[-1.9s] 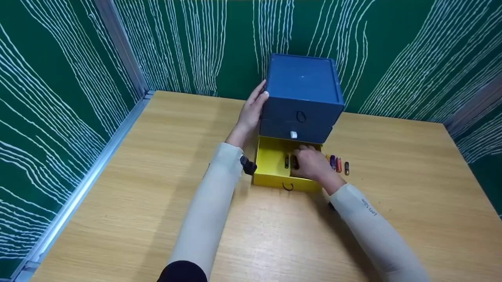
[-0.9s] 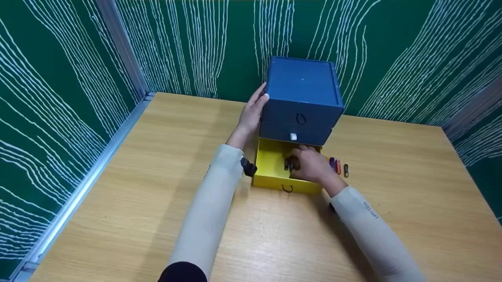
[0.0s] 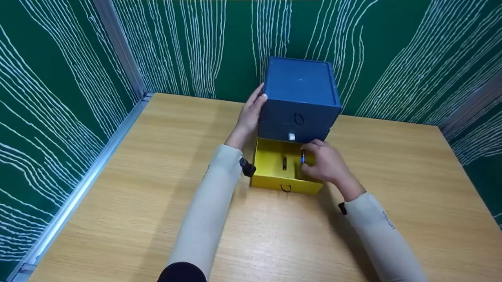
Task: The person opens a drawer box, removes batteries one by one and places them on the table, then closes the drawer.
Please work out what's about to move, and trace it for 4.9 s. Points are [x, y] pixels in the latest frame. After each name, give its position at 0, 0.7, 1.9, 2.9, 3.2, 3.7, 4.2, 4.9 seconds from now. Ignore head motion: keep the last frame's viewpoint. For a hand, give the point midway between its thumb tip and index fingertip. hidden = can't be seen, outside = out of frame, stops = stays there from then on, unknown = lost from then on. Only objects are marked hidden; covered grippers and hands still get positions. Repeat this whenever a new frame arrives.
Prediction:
blue and black battery: [303, 157] [313, 156] [340, 163] [349, 169] [350, 169] [350, 169] hidden hidden
right hand: [311, 157] [322, 156] [348, 162] [357, 170] [357, 170] [356, 169] [353, 160] [343, 156]

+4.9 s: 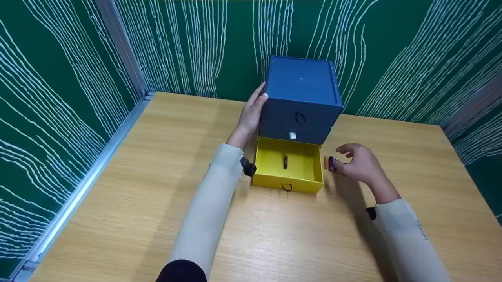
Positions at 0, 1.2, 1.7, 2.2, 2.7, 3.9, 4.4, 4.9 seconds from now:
black and gold battery: [285, 162] [285, 162] [285, 162] [285, 162] [285, 162] [285, 163] [291, 162] [296, 159]
right hand: [344, 155] [317, 155] [302, 158] [296, 162] [294, 163] [293, 163] [299, 162] [305, 160]

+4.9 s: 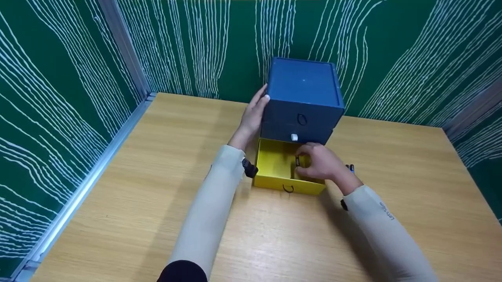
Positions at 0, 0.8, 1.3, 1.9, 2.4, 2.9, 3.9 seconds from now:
black and gold battery: [297, 161] [313, 157] [327, 155] [340, 156] [350, 159] [358, 164] [358, 170]
right hand: [306, 161] [322, 158] [335, 155] [348, 157] [358, 158] [366, 165] [366, 170]

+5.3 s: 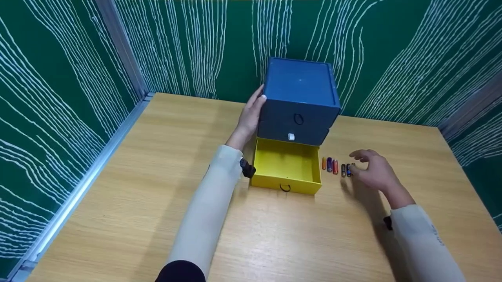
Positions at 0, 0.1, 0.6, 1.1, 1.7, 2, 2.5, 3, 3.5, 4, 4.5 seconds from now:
right hand: [359, 160] [357, 160] [346, 159] [333, 163] [317, 175] [307, 185] [296, 196] [292, 194] [292, 191] [293, 192] [296, 188]

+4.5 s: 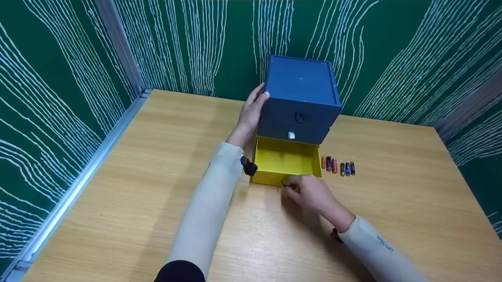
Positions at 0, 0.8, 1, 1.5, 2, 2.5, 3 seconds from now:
yellow drawer: [286, 162] [287, 159] [287, 159] [286, 155] [287, 153] [286, 151] [286, 149]
right hand: [295, 186] [294, 180] [294, 179] [293, 173] [294, 167] [294, 161] [294, 157]

